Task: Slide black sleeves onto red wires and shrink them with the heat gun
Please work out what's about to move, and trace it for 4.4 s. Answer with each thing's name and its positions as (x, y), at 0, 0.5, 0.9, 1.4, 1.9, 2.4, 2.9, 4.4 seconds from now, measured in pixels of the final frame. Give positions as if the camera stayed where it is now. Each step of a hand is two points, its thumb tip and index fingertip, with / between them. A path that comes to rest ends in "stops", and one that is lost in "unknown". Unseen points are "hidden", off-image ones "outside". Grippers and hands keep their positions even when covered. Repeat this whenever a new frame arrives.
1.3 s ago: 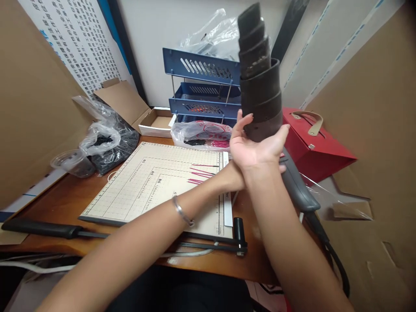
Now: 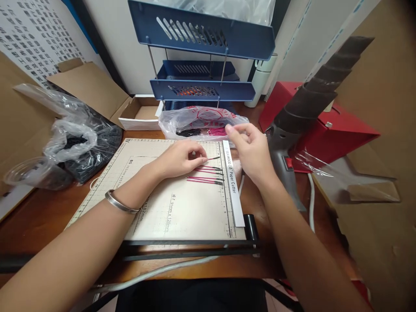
left hand: (207, 160)/(204, 163) (212, 168)/(203, 168) (212, 164)/(203, 166) (206, 166)/(202, 166) (209, 165)/(197, 175) (209, 174)/(201, 182) (212, 189)/(193, 186) (208, 177)/(205, 177)
right hand: (233, 127)/(235, 134) (222, 165)/(218, 146) (223, 172)/(218, 143) (214, 190)/(223, 141) (215, 172)/(227, 137) (213, 175)/(220, 142) (215, 181)/(218, 144) (215, 175)/(217, 145)

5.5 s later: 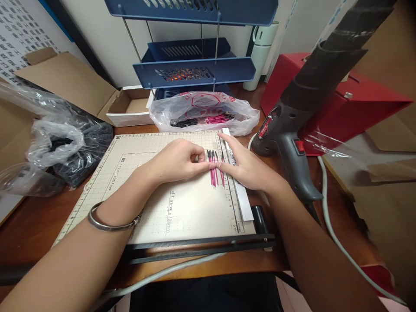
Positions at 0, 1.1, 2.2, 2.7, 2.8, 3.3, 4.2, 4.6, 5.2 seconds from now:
bunch of red wires with black sleeves: (214, 170) (214, 167) (212, 168) (213, 168) (212, 168) (213, 168) (212, 171) (209, 169) (204, 159)
left hand: (219, 167)/(196, 171) (210, 166)/(195, 170) (213, 166)/(194, 170) (212, 167)/(194, 170) (212, 166)/(195, 169) (212, 165)/(207, 153) (215, 170)/(195, 167) (218, 175)/(198, 169) (201, 161)/(204, 161)
right hand: (213, 162)/(216, 132) (226, 169)/(216, 136) (218, 166)/(217, 131) (218, 164)/(216, 133) (219, 163)/(215, 140) (220, 162)/(214, 153) (217, 164)/(216, 147) (218, 165)/(222, 150) (223, 155)/(219, 148)

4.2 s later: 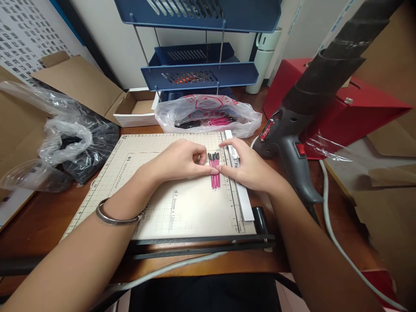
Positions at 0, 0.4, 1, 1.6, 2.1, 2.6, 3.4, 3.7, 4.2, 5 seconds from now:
bunch of red wires with black sleeves: (214, 171) (211, 169) (206, 159) (208, 162) (207, 160) (207, 161) (205, 163) (206, 160) stops
left hand: (217, 170)/(198, 167) (220, 175)/(200, 169) (203, 161)/(206, 161) (205, 162)/(208, 163) (206, 158)/(207, 160) (205, 158)/(206, 160) (206, 155)/(205, 157) (206, 155)/(205, 157) (206, 164)/(206, 158) (207, 163)/(205, 158)
right hand: (219, 164)/(219, 147) (220, 165)/(224, 151) (225, 156)/(222, 149) (222, 156)/(218, 159) (221, 159)/(215, 156) (218, 163)/(213, 161) (216, 177)/(214, 172) (221, 166)/(219, 172) (226, 158)/(220, 159) (228, 162)/(225, 163)

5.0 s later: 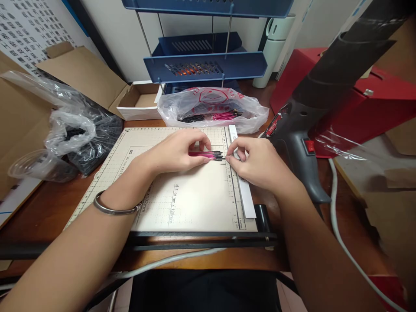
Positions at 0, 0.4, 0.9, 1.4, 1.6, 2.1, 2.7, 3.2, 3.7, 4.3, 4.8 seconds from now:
bunch of red wires with black sleeves: (205, 155) (207, 157) (206, 156) (206, 157) (208, 158) (210, 156) (209, 156) (205, 161) (134, 94) hidden hidden
left hand: (210, 160)/(208, 155) (211, 156)/(208, 155) (209, 161)/(208, 156) (207, 159)/(208, 157) (207, 158)/(207, 157) (208, 157)/(208, 158) (201, 157)/(205, 158) (193, 160)/(196, 167) (134, 102)/(131, 98) (148, 110)/(151, 111) (154, 105)/(153, 107)
right hand: (231, 159)/(228, 160) (229, 157)/(225, 159) (227, 155)/(222, 157) (227, 156)/(222, 157) (222, 160)/(218, 159) (224, 159)/(219, 155) (234, 149)/(227, 143) (235, 146)/(229, 141) (236, 142)/(231, 142) (238, 135)/(235, 142) (238, 135)/(235, 141)

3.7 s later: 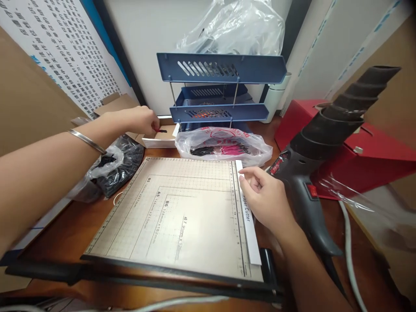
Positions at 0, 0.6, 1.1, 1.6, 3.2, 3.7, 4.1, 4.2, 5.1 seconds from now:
left hand: (158, 136)/(155, 133) (166, 139)/(168, 139) (172, 135)/(170, 136) (173, 137)/(170, 140) (208, 149)/(204, 150) (211, 150)/(205, 152) (202, 150)/(203, 150) (202, 149)/(203, 151) (204, 146)/(207, 150)

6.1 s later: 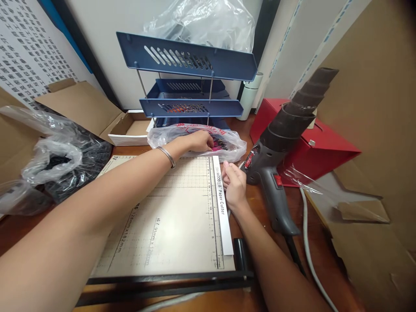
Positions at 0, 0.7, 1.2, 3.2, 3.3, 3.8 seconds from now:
bunch of red wires with black sleeves: hidden (213, 142) hidden (194, 188) stops
left hand: (214, 152)/(211, 154) (212, 144)/(213, 147) unknown

